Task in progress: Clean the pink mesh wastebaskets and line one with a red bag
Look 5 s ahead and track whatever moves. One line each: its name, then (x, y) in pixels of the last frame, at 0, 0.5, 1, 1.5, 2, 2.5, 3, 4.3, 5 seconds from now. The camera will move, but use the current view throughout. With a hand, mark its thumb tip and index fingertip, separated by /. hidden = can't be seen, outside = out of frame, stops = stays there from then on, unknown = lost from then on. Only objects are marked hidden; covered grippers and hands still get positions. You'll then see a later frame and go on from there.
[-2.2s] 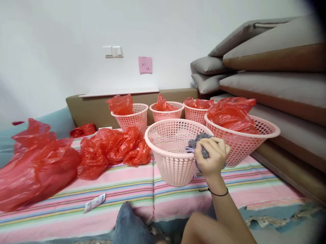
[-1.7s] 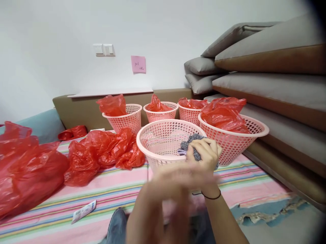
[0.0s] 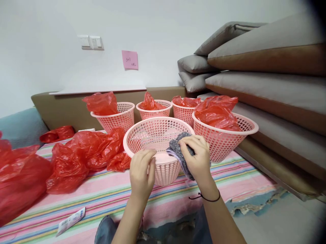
empty pink mesh wastebasket: (160, 149) (160, 147) (164, 146) (160, 147) (159, 148) (160, 142) stops
grey cleaning cloth with purple trim: (181, 152) (192, 160) (193, 164) (181, 153) (184, 155) (166, 152) (165, 154) (177, 171) (176, 182)
left hand: (153, 160)/(158, 154) (187, 165)/(184, 149) (203, 172)/(181, 153) (168, 161)/(169, 156) (169, 162)/(164, 151) (163, 163)/(161, 143) (162, 161)/(162, 143) (157, 157)/(159, 152) (166, 171)/(171, 159)
right hand: (184, 141)/(180, 146) (191, 142)/(184, 140) (190, 145)/(184, 149) (188, 143)/(179, 141) (179, 151)/(178, 140) (175, 162)/(166, 142) (165, 166)/(156, 144) (190, 150)/(193, 133) (178, 169)/(174, 154)

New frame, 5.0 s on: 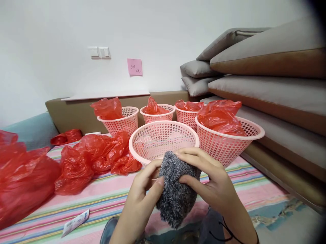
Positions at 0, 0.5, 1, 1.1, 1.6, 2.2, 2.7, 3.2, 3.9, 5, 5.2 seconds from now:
empty pink mesh wastebasket: (164, 144) (164, 144) (164, 144) (164, 144) (164, 144) (164, 154) (165, 156) (157, 163) (169, 176) stops
grey cleaning cloth with purple trim: (177, 186) (171, 201) (158, 200) (156, 200) (190, 160) (187, 157) (184, 157) (196, 161) (186, 184) (197, 184) (199, 173)
left hand: (168, 175)/(172, 164) (168, 176)/(160, 188) (158, 177)/(148, 178) (153, 175)/(140, 175) (134, 155)/(138, 151) (171, 165)/(166, 168) (164, 165)/(158, 168) (129, 166)/(134, 180) (160, 181)/(165, 187) (149, 174)/(147, 192) (155, 170)/(155, 183)
right hand: (179, 174)/(175, 158) (174, 173)/(166, 168) (154, 225)/(160, 165) outside/(145, 179) (182, 172)/(185, 140) (183, 155)/(180, 144) (181, 158)/(181, 150) (191, 155)/(187, 153) (179, 180)/(180, 172) (201, 179)/(197, 178) (204, 164)/(201, 170)

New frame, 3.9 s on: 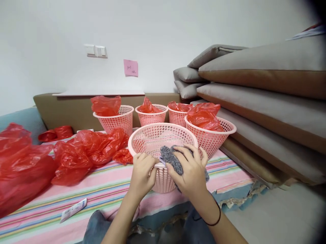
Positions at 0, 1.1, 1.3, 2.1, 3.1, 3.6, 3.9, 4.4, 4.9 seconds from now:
grey cleaning cloth with purple trim: (174, 163) (183, 163) (185, 157) (175, 161) (180, 155) (185, 151) (193, 148) (191, 161) (204, 215)
left hand: (155, 163)/(159, 167) (146, 157)/(144, 173) (151, 154)/(150, 165) (166, 163)/(165, 167) (141, 157)/(140, 170) (156, 159)/(158, 163) (153, 160)/(146, 174) (161, 161)/(149, 167) (175, 187)/(177, 181)
right hand: (169, 160)/(171, 155) (185, 158)/(183, 160) (188, 149)/(186, 155) (178, 151)/(179, 158) (184, 150)/(180, 153) (180, 161)/(180, 144) (194, 151)/(186, 144) (194, 168)/(188, 156) (202, 212)/(199, 191)

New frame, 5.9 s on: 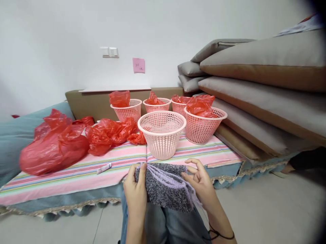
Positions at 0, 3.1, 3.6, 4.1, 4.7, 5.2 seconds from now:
empty pink mesh wastebasket: (162, 134) hidden (164, 154) (163, 155) (163, 150) (163, 148)
grey cleaning cloth with purple trim: (167, 186) (158, 152) (171, 153) (162, 151) (161, 147) (157, 148)
right hand: (182, 172)/(185, 164) (163, 168)/(156, 153) (169, 165)/(165, 150) (160, 162)/(158, 150) (154, 161)/(154, 145) (150, 148)/(148, 135)

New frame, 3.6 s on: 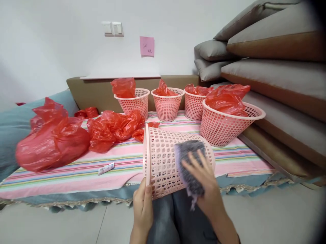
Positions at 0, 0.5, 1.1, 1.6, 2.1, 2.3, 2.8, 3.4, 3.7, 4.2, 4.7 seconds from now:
empty pink mesh wastebasket: (176, 160) (175, 160) (176, 157) (175, 153) (170, 154) (172, 153) (172, 155) (175, 153) stops
grey cleaning cloth with purple trim: (191, 166) (179, 163) (176, 157) (171, 157) (187, 153) (160, 158) (185, 151) (163, 153) (193, 149) (192, 150) (165, 153)
left hand: (148, 184)/(155, 177) (150, 184)/(157, 177) (143, 169)/(154, 162) (150, 143)/(153, 134) (149, 157)/(150, 144) (148, 158)/(148, 145) (147, 163)/(147, 150) (146, 164)/(148, 152) (150, 170)/(150, 155) stops
right hand: (187, 182)/(183, 162) (177, 181)/(173, 161) (167, 177)/(167, 153) (160, 155)/(159, 138) (181, 145)/(180, 132) (158, 157)/(152, 139) (178, 146)/(182, 134) (159, 154)/(154, 138) (185, 146)/(187, 134) (186, 146)/(186, 135) (162, 151)/(159, 137)

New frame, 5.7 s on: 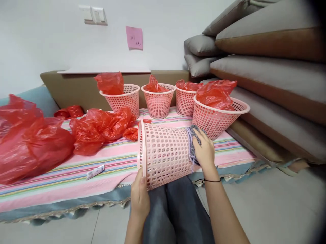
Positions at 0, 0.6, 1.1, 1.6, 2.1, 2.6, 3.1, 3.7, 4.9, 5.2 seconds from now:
grey cleaning cloth with purple trim: (195, 143) (173, 138) (194, 141) (190, 147) (191, 147) (161, 153) (189, 145) (199, 143) (168, 141) (188, 138)
left hand: (142, 173)/(149, 162) (139, 176)/(149, 170) (134, 154)/(134, 146) (151, 158)/(151, 148) (147, 175)/(148, 163) (149, 180)/(149, 167) (147, 179)/(150, 167) (150, 181)/(154, 169) (147, 185)/(152, 172) (145, 178)/(149, 167)
right hand: (194, 136)/(191, 129) (170, 134)/(166, 126) (191, 137)/(187, 131) (185, 144)/(182, 133) (188, 144)/(186, 133) (158, 154)/(153, 139) (183, 139)/(181, 129) (197, 135)/(194, 127) (164, 138)/(160, 127) (186, 133)/(183, 125)

